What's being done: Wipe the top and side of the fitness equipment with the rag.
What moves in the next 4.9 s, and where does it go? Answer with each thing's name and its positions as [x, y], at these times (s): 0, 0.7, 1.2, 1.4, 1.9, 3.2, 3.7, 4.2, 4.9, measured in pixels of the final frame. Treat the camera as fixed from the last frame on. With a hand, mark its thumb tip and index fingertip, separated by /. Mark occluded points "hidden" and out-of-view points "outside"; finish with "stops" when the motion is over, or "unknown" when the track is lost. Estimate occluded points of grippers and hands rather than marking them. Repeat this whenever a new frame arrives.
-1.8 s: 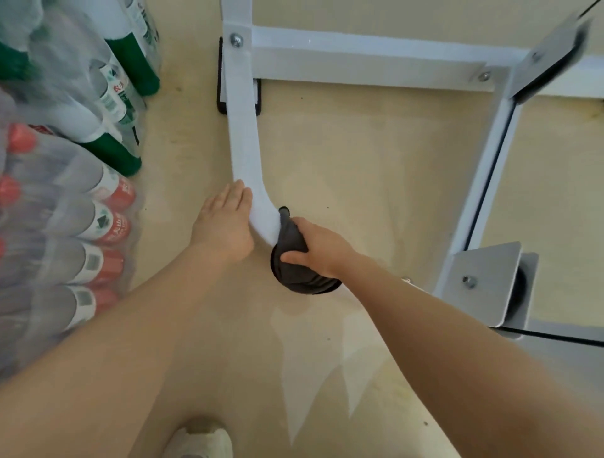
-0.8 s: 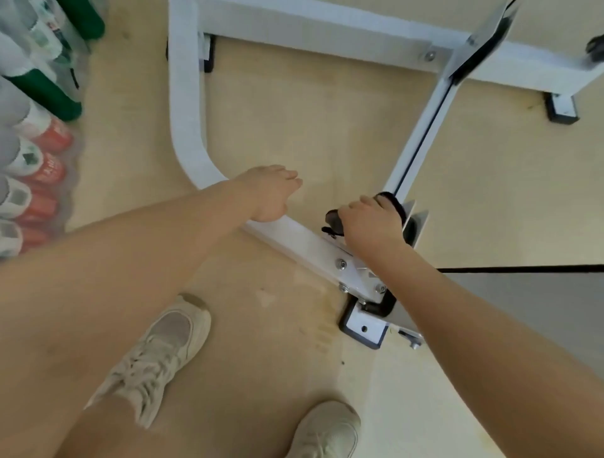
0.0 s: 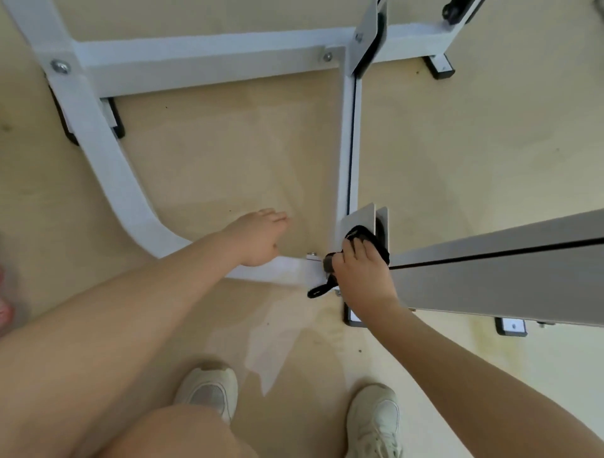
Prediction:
dark gray and yellow rag: [357, 247] [387, 304] [374, 291] [376, 292] [300, 226] [344, 138] [344, 129] [342, 111] [345, 115]
left hand: [275, 237]/[294, 207] [334, 254]/[358, 231] [334, 263]/[365, 236] [332, 262]/[363, 236] [258, 219]/[278, 185] [255, 69]/[270, 37] [246, 71]/[257, 41] [245, 69]/[257, 39] [245, 74]/[256, 41]
right hand: [343, 265]/[342, 250] [416, 275]/[418, 281] [394, 257]/[383, 247] [395, 251]/[383, 241] [328, 191]/[319, 190] [329, 128]/[353, 113] [330, 115]/[336, 106] [351, 98]/[361, 102] [340, 104]/[362, 87]

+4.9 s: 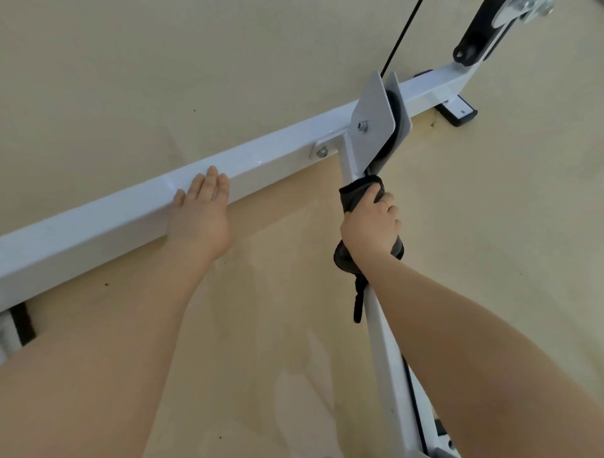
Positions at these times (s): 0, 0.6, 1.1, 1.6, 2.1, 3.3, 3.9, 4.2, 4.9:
dark gray and yellow rag: [364, 225] [381, 313] [385, 356] [383, 355] [390, 377] [373, 330] [382, 358] [376, 334] [384, 380]
left hand: [210, 216]/[218, 166] [211, 210]/[217, 168] outside outside outside outside outside outside outside
right hand: [354, 213]/[381, 184] [370, 297]/[399, 257] [383, 359]/[408, 309] [379, 350]/[407, 304] [376, 377]/[386, 322] [362, 330]/[385, 275] [376, 366]/[412, 313] [370, 333]/[415, 297] [366, 400]/[358, 359]

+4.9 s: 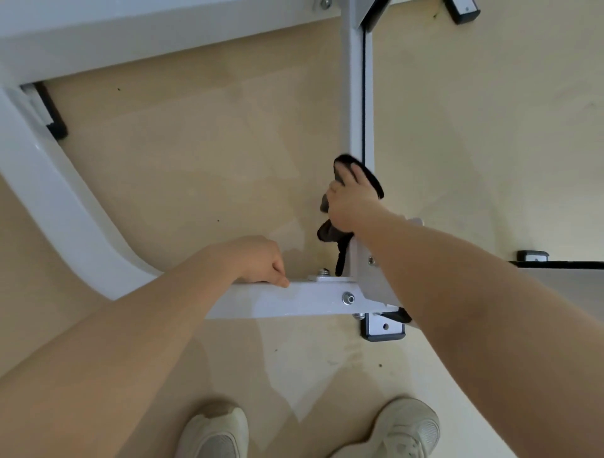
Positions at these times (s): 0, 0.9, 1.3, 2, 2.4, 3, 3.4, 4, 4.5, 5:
dark gray and yellow rag: [345, 196] [330, 207] [278, 148] [289, 54] [304, 50] [321, 57] [316, 61] [338, 61] [382, 44] outside
left hand: [288, 281]/[284, 281] [247, 256]/[253, 237] [250, 162]/[234, 117] outside outside [305, 8]/outside [301, 6]/[299, 13] [319, 12]/[313, 13] [309, 19]/[336, 1] outside
right hand: [330, 205]/[329, 185] [320, 184]/[308, 189] [296, 112]/[277, 93] [313, 37]/[300, 31] [310, 80]/[308, 69] [338, 79]/[330, 78] [344, 85]/[336, 79] [350, 75]/[344, 90] [408, 37]/[402, 34] outside

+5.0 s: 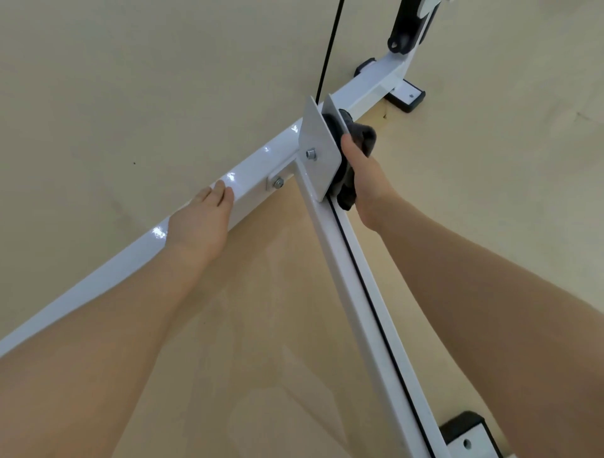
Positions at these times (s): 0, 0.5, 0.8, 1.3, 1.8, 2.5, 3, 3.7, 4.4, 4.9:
dark gray and yellow rag: [353, 151] [349, 126] [345, 136] [317, 137] [317, 148] outside outside outside outside outside
left hand: [212, 215]/[226, 179] [209, 214]/[227, 179] [208, 214]/[227, 180] [213, 211]/[226, 177] [192, 235]/[216, 194] outside outside outside outside outside
right hand: [342, 135]/[327, 145] [347, 115]/[334, 109] [337, 167]/[334, 120] [308, 183]/[298, 169] [277, 176]/[271, 178] outside outside outside outside outside

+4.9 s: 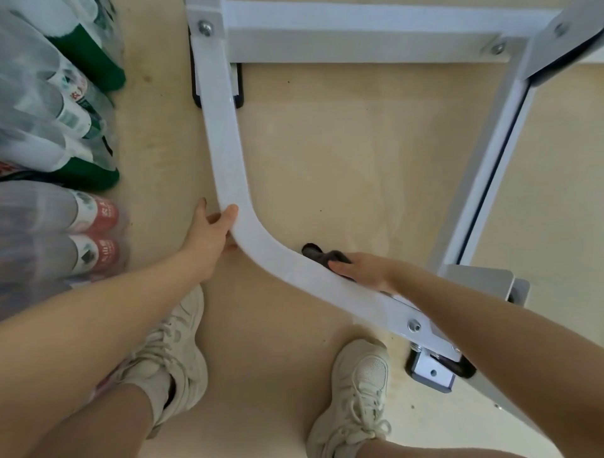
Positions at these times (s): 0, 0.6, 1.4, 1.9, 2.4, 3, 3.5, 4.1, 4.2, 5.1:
dark gray and yellow rag: [328, 259] [310, 246] [204, 143] [222, 229] [234, 251] [325, 293] [339, 297] [397, 310] [394, 310] [446, 363]
left hand: [233, 205]/[201, 199] [245, 219]/[228, 183] [179, 202]/[193, 191] [167, 223]/[182, 209] [167, 271]/[179, 258] [260, 281]/[267, 269] [304, 278]/[264, 260] [307, 285]/[303, 283] [323, 288]/[316, 282] [341, 313]/[312, 282]
right hand: [325, 261]/[318, 262] [304, 239]/[294, 243] [193, 187]/[205, 181] [224, 277]/[239, 261] [250, 298]/[257, 274] [367, 338]/[366, 317] [357, 346]/[350, 321] [389, 339]/[394, 303] [381, 337]/[388, 302] [477, 403]/[457, 368]

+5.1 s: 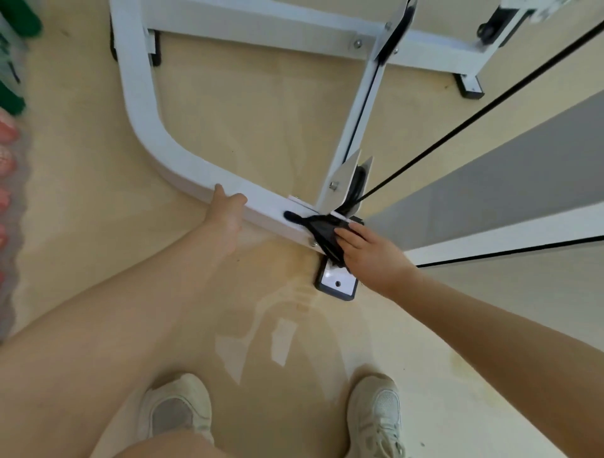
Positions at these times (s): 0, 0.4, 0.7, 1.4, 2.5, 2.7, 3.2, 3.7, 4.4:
dark gray and yellow rag: [330, 235] [413, 190] [330, 203] hidden hidden hidden hidden hidden hidden
left hand: [241, 199]/[218, 185] [264, 175]/[237, 155] [237, 109]/[217, 88] unknown
right hand: [354, 259]/[340, 242] [399, 239]/[398, 227] [355, 163]/[351, 164] unknown

